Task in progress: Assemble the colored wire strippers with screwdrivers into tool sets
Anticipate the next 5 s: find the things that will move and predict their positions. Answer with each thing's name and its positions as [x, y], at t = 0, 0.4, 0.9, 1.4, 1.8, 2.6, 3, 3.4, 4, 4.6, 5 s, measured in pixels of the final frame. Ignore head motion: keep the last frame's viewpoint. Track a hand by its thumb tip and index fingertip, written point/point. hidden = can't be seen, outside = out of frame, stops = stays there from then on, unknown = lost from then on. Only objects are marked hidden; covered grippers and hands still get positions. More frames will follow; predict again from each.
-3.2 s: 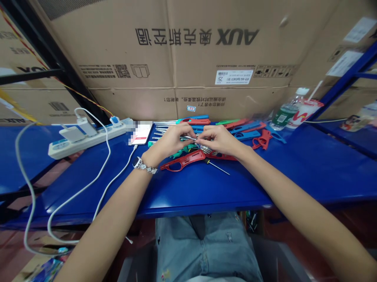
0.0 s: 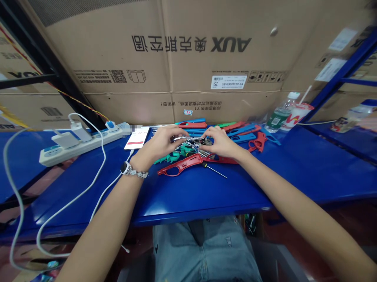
silver metal tube with wires: [179, 139] [177, 136] [167, 150] [163, 172] [163, 175] [149, 170] [137, 170] [137, 168] [135, 169] [136, 170] [140, 169]
red plastic handle shell: [183, 164] [183, 164] [183, 164] [181, 168] [183, 172] [177, 174] [182, 175] stops
left hand: [186, 139]/[189, 139] [186, 136]/[186, 137] [175, 152]/[177, 151] [171, 172]/[176, 174] [171, 176]/[176, 176] [167, 173]/[170, 165] [178, 176]/[177, 175] [176, 176]/[176, 175] [175, 172]/[177, 172] [177, 174]/[180, 173] [179, 177]/[182, 179]
right hand: [199, 148]/[201, 141] [198, 148]/[202, 140] [195, 150]/[196, 150] [186, 172]/[188, 165] [191, 173]/[189, 169] [181, 173]/[187, 173] [181, 174]/[189, 176] [181, 170]/[186, 171] [180, 169]/[183, 169] [181, 170]/[184, 170] [183, 168]/[184, 170]

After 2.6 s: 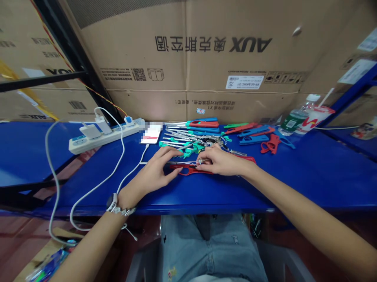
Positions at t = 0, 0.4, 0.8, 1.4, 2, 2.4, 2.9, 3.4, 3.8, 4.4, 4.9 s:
silver metal tube with wires: [165, 163] [154, 162] [153, 160] [151, 161] [153, 162] [157, 162] [158, 162] [160, 163] [161, 163] stops
red plastic handle shell: [191, 168] [195, 170] [196, 167] [192, 167] [192, 168] [194, 168] [194, 168] [196, 169] [197, 168] stops
left hand: [182, 167]/[185, 160] [192, 170]/[190, 170] [190, 171]/[189, 169] [188, 167]/[189, 167] [191, 169]/[193, 168] [193, 172]/[194, 173] [191, 174]/[188, 171] [194, 174]/[190, 175] [195, 173]/[192, 175] [195, 173]/[191, 177] [197, 173]/[194, 172]
right hand: [195, 168]/[200, 169] [195, 169]/[202, 171] [194, 165]/[198, 166] [193, 164]/[196, 164] [194, 165]/[196, 166] [196, 164]/[196, 165] [196, 164]/[196, 166] [197, 164]/[196, 164] [200, 166]/[199, 165] [204, 167]/[200, 168] [206, 174]/[198, 170]

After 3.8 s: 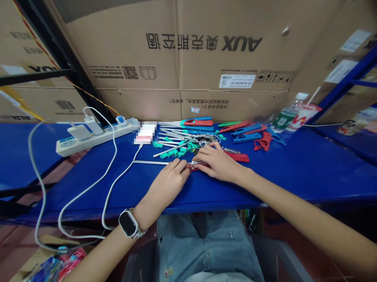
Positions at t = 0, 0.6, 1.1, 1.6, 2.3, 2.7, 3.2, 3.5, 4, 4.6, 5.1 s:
silver metal tube with wires: [155, 163] [156, 162] [157, 161] [157, 160] [155, 160] [151, 159] [150, 160] [147, 165] [141, 170] stops
left hand: [190, 172]/[187, 175] [190, 172]/[186, 176] [191, 172]/[188, 171] [193, 171]/[191, 173] [191, 171]/[191, 171] [191, 168]/[193, 155] [190, 159]/[190, 162] [191, 159]/[190, 162] [186, 160]/[189, 162] [187, 164]/[188, 165] [186, 163]/[188, 165]
right hand: [195, 165]/[194, 164] [198, 166]/[195, 167] [200, 173]/[193, 169] [200, 172]/[192, 167] [203, 171]/[193, 167] [211, 167]/[200, 163] [210, 167]/[201, 163] [210, 167]/[200, 163] [210, 168]/[201, 163] [206, 169]/[201, 165] [202, 166]/[201, 166]

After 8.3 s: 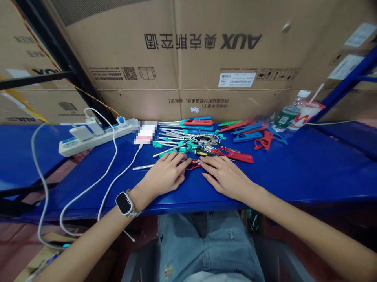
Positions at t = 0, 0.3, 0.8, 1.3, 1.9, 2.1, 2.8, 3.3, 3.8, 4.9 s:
left hand: [185, 171]/[192, 162] [190, 172]/[195, 166] [192, 168]/[189, 167] [194, 167]/[189, 168] [194, 167]/[189, 169] [194, 166]/[190, 169] [184, 170]/[191, 161] [183, 172]/[190, 161] [181, 168]/[185, 163] [175, 166]/[183, 162]
right hand: [203, 174]/[196, 164] [203, 174]/[197, 164] [202, 176]/[197, 163] [202, 176]/[197, 163] [203, 176]/[198, 163] [203, 175]/[198, 164] [204, 176]/[198, 164] [192, 161]/[191, 163] stops

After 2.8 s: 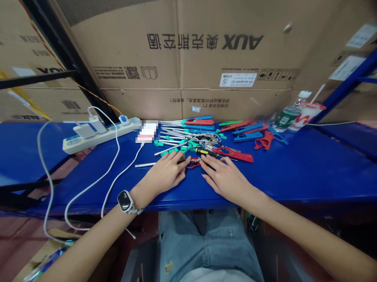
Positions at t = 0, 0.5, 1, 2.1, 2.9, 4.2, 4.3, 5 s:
red plastic cover shell: [234, 154] [234, 154] [234, 154] [234, 154] [234, 154] [234, 150] [234, 151] [207, 150]
left hand: [185, 168]/[191, 159] [184, 170]/[190, 160] [182, 165]/[185, 161] [175, 164]/[183, 160] [175, 165]/[183, 160] [223, 153]/[223, 148] [223, 153]/[223, 148] [195, 157]/[196, 145]
right hand: [204, 174]/[198, 162] [192, 159]/[191, 161] [196, 158]/[193, 162] [194, 157]/[193, 160] [193, 164]/[192, 161] [236, 156]/[233, 148] [236, 156]/[232, 148] [208, 158]/[207, 152]

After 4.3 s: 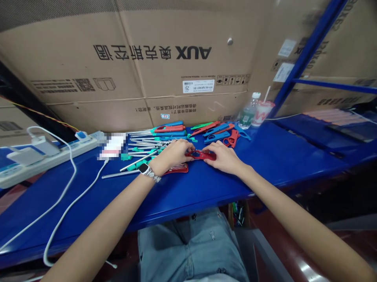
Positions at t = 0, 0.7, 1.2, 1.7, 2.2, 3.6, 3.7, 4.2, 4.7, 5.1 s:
silver metal tube with wires: [122, 174] [122, 174] [116, 176] [120, 176] [106, 179] [106, 179] [106, 179] [106, 179] [107, 184] [107, 185]
red plastic handle shell: [178, 169] [178, 169] [174, 170] [177, 169] [170, 170] [167, 173] stops
red plastic cover shell: [201, 155] [160, 162] [169, 154] [180, 152] [175, 151] [196, 156] stops
left hand: [193, 158]/[194, 153] [160, 168]/[162, 155] [163, 177]/[163, 168] [169, 176]/[174, 170] [156, 152]/[158, 150] [156, 168]/[161, 169] [156, 168]/[162, 169] [159, 168]/[164, 169] [163, 169]/[165, 170] [160, 174]/[162, 173]
right hand: [205, 159]/[202, 152] [175, 166]/[175, 160] [178, 156]/[177, 152] [189, 153]/[186, 147] [181, 154]/[179, 147] [172, 168]/[169, 168] [172, 167]/[170, 166] [174, 166]/[170, 166] [175, 167]/[171, 167] [165, 173]/[167, 170]

